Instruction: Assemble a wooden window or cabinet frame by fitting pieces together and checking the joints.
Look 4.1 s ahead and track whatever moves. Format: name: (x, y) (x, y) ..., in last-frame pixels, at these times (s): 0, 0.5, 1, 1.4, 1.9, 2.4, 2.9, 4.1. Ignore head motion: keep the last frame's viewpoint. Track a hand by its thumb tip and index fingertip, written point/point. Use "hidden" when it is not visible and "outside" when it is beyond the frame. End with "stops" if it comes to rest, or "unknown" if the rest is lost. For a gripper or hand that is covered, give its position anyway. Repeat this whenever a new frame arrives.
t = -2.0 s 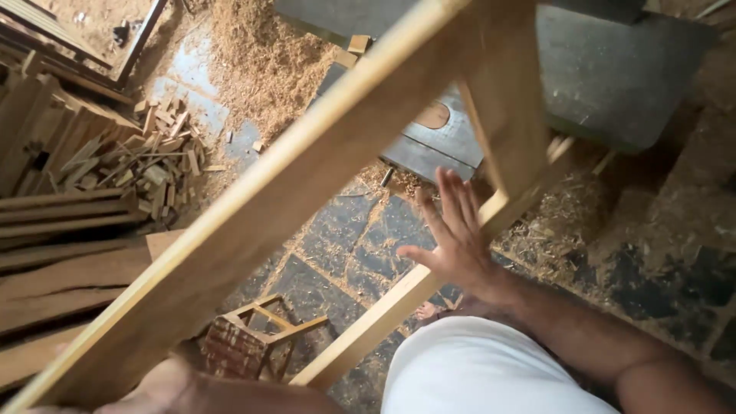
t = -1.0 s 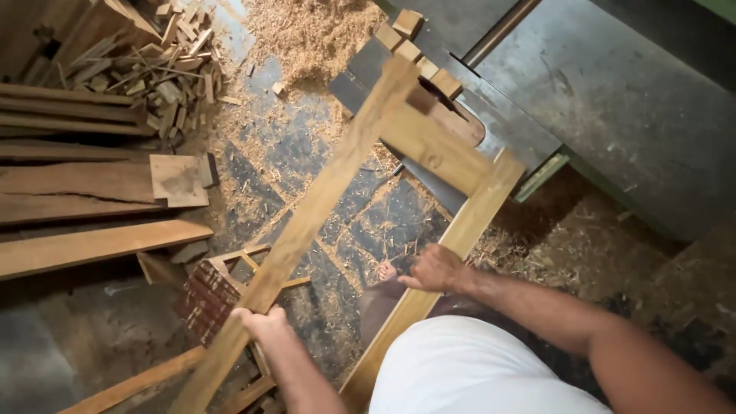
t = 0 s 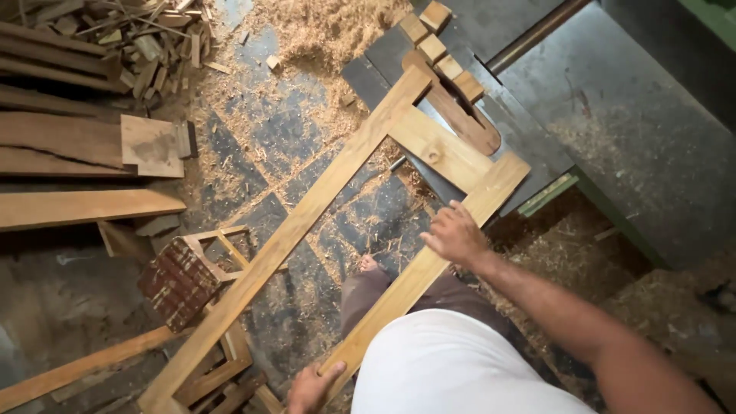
rectangular wooden frame: (322, 282) (312, 240) (310, 217) (311, 199) (315, 198) (316, 192) (316, 188) (313, 180)
small wooden block: (432, 48) (432, 48) (455, 35) (461, 26) (465, 15) stops
left hand: (344, 365)/(328, 367) (319, 316)/(304, 325) (313, 298)/(298, 307) (310, 286)/(295, 295) (308, 279)/(294, 289) (305, 271)/(292, 282) (303, 269)/(288, 282) (297, 263)/(286, 273)
right hand: (418, 244)/(430, 237) (416, 200)/(423, 196) (414, 190)/(422, 188) (413, 179)/(422, 177) (411, 171)/(423, 174) (409, 168)/(419, 169) (408, 164)/(416, 166) (404, 158)/(414, 160)

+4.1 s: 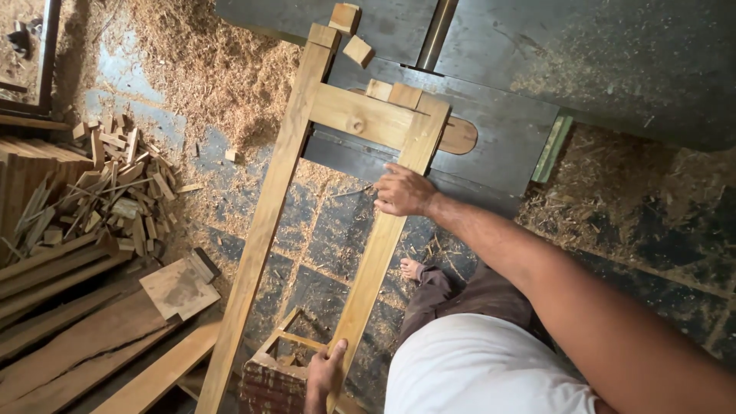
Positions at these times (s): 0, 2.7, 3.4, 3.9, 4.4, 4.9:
rectangular wooden frame: (313, 267) (424, 357) (418, 311) (383, 298) (347, 288) (336, 278)
left hand: (343, 343)/(339, 356) outside (472, 408)/(457, 400) (424, 389)/(414, 395) (375, 364)/(372, 375) (366, 354)/(363, 364)
right hand: (376, 205)/(386, 200) (379, 349)/(374, 343) (390, 258)/(389, 257) (462, 242)/(464, 227) (417, 223)/(422, 212) (406, 215)/(413, 204)

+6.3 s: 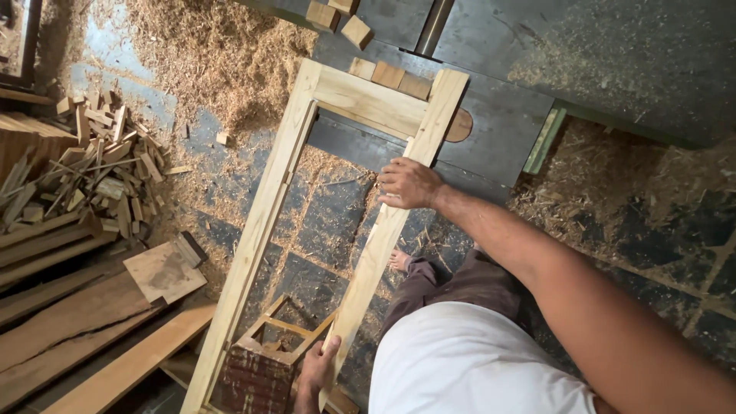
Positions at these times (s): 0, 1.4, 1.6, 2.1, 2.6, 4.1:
rectangular wooden frame: (311, 259) (301, 254) (302, 252) (324, 255) (338, 258) outside
left hand: (337, 339)/(334, 351) (329, 334)/(328, 344) (327, 330)/(331, 343) (334, 335)/(359, 334) (361, 331)/(376, 323) outside
right hand: (379, 201)/(387, 190) (369, 194)/(380, 183) (361, 190)/(372, 179) (333, 205)/(337, 201) (314, 234)/(314, 224) outside

